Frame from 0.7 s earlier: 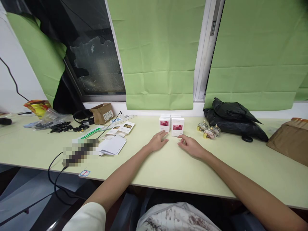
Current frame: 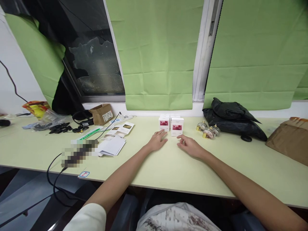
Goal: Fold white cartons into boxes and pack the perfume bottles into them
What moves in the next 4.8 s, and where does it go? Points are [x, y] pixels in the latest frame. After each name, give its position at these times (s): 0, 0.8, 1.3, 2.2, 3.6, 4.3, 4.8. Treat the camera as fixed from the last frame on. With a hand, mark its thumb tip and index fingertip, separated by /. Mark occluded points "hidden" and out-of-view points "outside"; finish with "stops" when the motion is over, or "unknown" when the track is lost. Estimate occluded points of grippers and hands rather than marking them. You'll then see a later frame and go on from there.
white box with red flower picture: [177, 127] [177, 127] [177, 127] [174, 129] [170, 130] stops
left hand: [167, 139]/[167, 132] [166, 138]/[167, 132] [169, 138]/[171, 132] [170, 138]/[171, 131] [166, 135]/[165, 128] [164, 134]/[164, 127] [166, 133]/[163, 126]
right hand: [179, 144]/[177, 140] [181, 140]/[180, 137] [182, 136]/[184, 128] [181, 136]/[179, 130] [182, 136]/[181, 134] [190, 131]/[188, 129] [207, 125]/[207, 125]

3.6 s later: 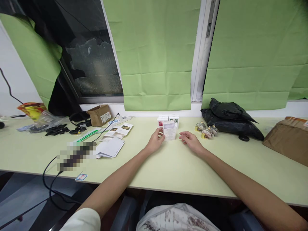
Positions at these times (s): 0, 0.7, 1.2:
right hand: [181, 136]/[180, 135] [189, 131]/[187, 129] [205, 125]/[206, 125]

